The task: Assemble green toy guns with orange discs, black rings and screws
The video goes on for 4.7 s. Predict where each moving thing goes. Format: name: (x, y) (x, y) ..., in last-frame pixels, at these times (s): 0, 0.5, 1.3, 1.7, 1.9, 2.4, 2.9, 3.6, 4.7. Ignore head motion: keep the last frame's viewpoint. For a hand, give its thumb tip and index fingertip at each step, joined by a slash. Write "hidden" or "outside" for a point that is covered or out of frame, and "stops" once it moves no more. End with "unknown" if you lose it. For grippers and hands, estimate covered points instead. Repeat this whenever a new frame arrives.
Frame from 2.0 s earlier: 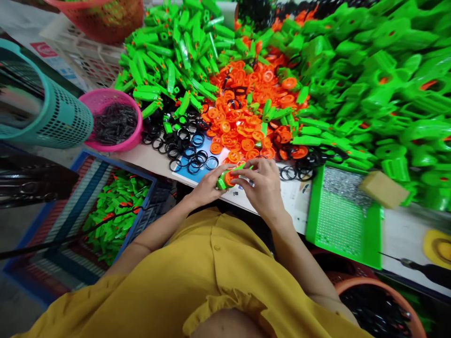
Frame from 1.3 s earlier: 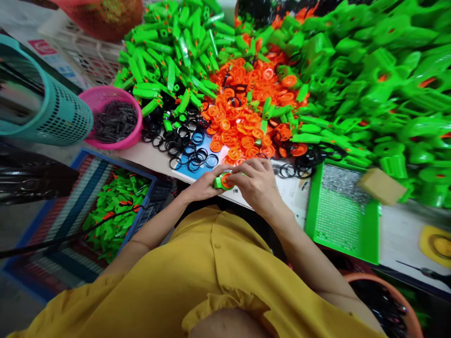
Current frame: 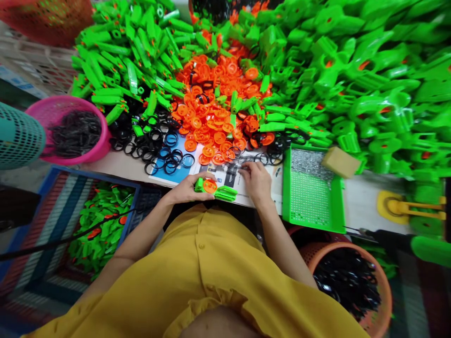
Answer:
green toy gun body: (216, 190) (218, 196) (226, 202) (226, 201) (226, 200) (229, 189) (222, 186) (222, 188) (208, 182)
orange disc: (210, 186) (213, 191) (227, 193) (226, 191) (224, 189) (222, 183) (219, 186) (221, 187) (201, 182)
small silvery spring: (240, 169) (243, 168) (236, 181) (239, 174) (242, 171) (228, 175) (218, 183) hidden hidden
left hand: (214, 198)/(215, 183) (216, 203)/(220, 186) (232, 183)/(235, 183) (231, 180)/(230, 184) (229, 178)/(228, 181) (222, 181)/(225, 172) (225, 208)/(226, 180) (227, 200)/(226, 182) (207, 193)/(207, 175)
right hand: (240, 167)/(241, 166) (244, 169)/(243, 166) (238, 178)/(239, 177) (240, 173)/(242, 170) (242, 169)/(241, 169) (231, 179)/(229, 175) (223, 187)/(222, 182) (220, 187)/(221, 185) (267, 165)/(264, 161)

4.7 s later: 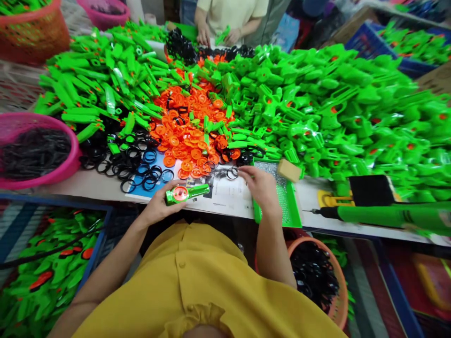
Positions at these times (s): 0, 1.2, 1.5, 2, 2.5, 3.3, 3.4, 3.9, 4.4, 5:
green toy gun body: (187, 192) (190, 192) (187, 190) (187, 190) (202, 187) (201, 188) (200, 190) stops
orange disc: (180, 193) (182, 192) (180, 190) (179, 190) (199, 189) (198, 190) (198, 191) (196, 191) (195, 192) (195, 194)
black ring: (233, 174) (219, 184) (219, 184) (217, 187) (194, 180) (182, 187) (183, 188) (185, 188) (184, 190) (186, 192)
left hand: (187, 204)/(186, 186) (189, 202)/(188, 187) (188, 201)/(186, 185) (187, 201)/(185, 185) (206, 198)/(201, 177) (203, 201)/(199, 175) (201, 201)/(199, 176) (201, 202)/(198, 177) (199, 203)/(199, 179) (195, 204)/(199, 181)
right hand: (236, 174)/(234, 171) (232, 188)/(231, 187) (228, 189)/(225, 185) (222, 184)/(220, 182) (216, 188)/(218, 182) (198, 202)/(193, 178) (196, 202)/(191, 180) (191, 199)/(194, 181) (193, 202)/(191, 182) (194, 205)/(188, 183)

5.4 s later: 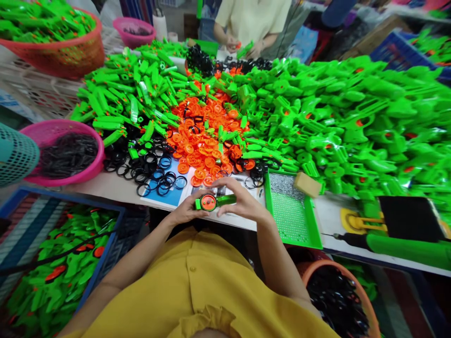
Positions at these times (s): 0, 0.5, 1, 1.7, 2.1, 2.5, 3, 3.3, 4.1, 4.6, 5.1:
green toy gun body: (215, 202) (213, 201) (212, 199) (209, 192) (211, 195) (210, 197) (211, 199) (194, 206) (172, 215) (184, 208) (191, 205)
orange disc: (208, 203) (206, 201) (205, 200) (204, 193) (205, 195) (206, 196) (206, 198) (189, 207) (163, 216) (177, 206) (185, 203)
black ring: (208, 203) (206, 201) (205, 200) (203, 193) (205, 195) (205, 196) (206, 198) (189, 207) (163, 216) (177, 206) (185, 203)
green barrel piece with orange tip: hidden hidden (224, 147) (231, 195) (223, 191) (220, 194) (221, 196) (203, 201) (180, 211) (193, 208) (200, 204)
black ring: hidden hidden hidden hidden hidden hidden (178, 182) (178, 182) (181, 184) (181, 192) (181, 192)
left hand: (209, 213)/(214, 195) (208, 213)/(212, 194) (208, 211)/(210, 193) (208, 205)/(208, 187) (209, 208)/(211, 189) (208, 208)/(211, 190) (208, 210)/(212, 188) (193, 219)/(194, 201) (167, 226)/(171, 210) (179, 220)/(185, 203) (187, 214)/(191, 201)
right hand: (214, 209)/(213, 185) (226, 153)/(224, 151) (215, 150)/(221, 152) (231, 194)/(222, 185) (224, 202)/(220, 195) (221, 201)/(217, 195) (222, 201)/(215, 198) (207, 207)/(198, 206) (184, 189)/(183, 190) (179, 139)/(177, 141) (169, 115)/(169, 112)

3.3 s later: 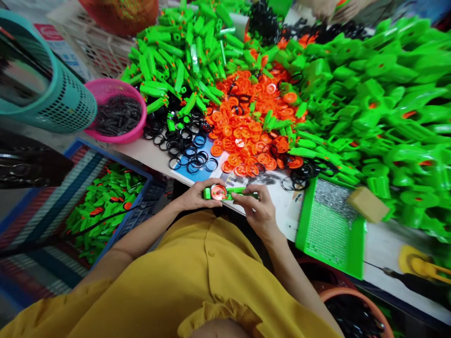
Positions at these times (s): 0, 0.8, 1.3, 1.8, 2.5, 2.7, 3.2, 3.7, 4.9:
green toy gun body: (225, 193) (199, 195) (212, 192) (220, 191) (209, 198) (212, 202) (208, 199) (209, 196) (208, 195)
orange disc: (218, 192) (190, 194) (206, 188) (214, 188) (203, 193) (205, 198) (202, 195) (203, 192) (199, 190)
black ring: (218, 192) (190, 194) (206, 188) (214, 188) (203, 193) (205, 198) (202, 195) (203, 192) (199, 190)
green barrel piece with orange tip: (236, 191) (207, 194) (222, 195) (230, 193) (218, 201) (220, 205) (216, 202) (217, 200) (216, 197)
black ring: (211, 164) (212, 168) (212, 176) (212, 176) (212, 176) (212, 176) (212, 176) (212, 176) (226, 169)
green barrel piece with orange tip: hidden hidden hidden hidden (234, 190) (232, 192) (232, 186) (220, 185) (243, 183)
left hand: (222, 206)/(224, 188) (193, 205)/(198, 190) (206, 203)/(214, 188) (215, 199)/(220, 187) (201, 205)/(210, 192) (204, 209)/(213, 197) (199, 206)/(210, 193) (201, 203)/(212, 191) (198, 202)/(206, 188)
right hand: (238, 198)/(230, 194) (213, 173)/(213, 174) (221, 119)/(217, 122) (214, 90)/(214, 87) (229, 190)/(233, 186) (228, 191)/(229, 182) (234, 189)/(229, 181) (224, 188)/(219, 181) (240, 177)/(235, 174)

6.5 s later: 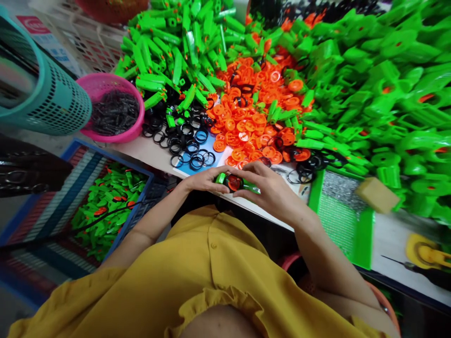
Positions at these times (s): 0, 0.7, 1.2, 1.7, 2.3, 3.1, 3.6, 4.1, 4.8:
green toy gun body: (238, 184) (239, 186) (240, 188) (221, 171) (208, 185) (231, 187) (237, 189) (244, 191) (242, 188)
orange disc: (234, 183) (237, 185) (237, 186) (210, 162) (199, 180) (223, 181) hidden hidden hidden
green barrel piece with orange tip: hidden hidden hidden (233, 166) (220, 188) hidden hidden hidden hidden
black ring: (234, 182) (237, 185) (239, 186) (210, 161) (199, 180) (223, 181) (231, 183) hidden hidden
green barrel piece with orange tip: (250, 186) (251, 189) (252, 188) (233, 158) (220, 180) (241, 187) (251, 189) (262, 191) (263, 190)
orange disc: hidden hidden hidden hidden (220, 144) (238, 172) (235, 181) (244, 187) (245, 187)
left hand: (230, 193)/(239, 177) (235, 194)/(242, 178) (236, 197)/(240, 179) (208, 161)/(208, 156) (201, 183)/(202, 175) (226, 186)/(226, 176) (237, 190)/(238, 175) (242, 195)/(243, 177) (244, 203)/(246, 181)
right hand: (234, 191)/(228, 172) (233, 193)/(229, 178) (235, 188)/(240, 174) (239, 187)/(241, 190) (223, 138)/(218, 138) (243, 178)/(240, 174) (248, 190)/(234, 188) (246, 194)/(241, 180) (246, 192)/(237, 179)

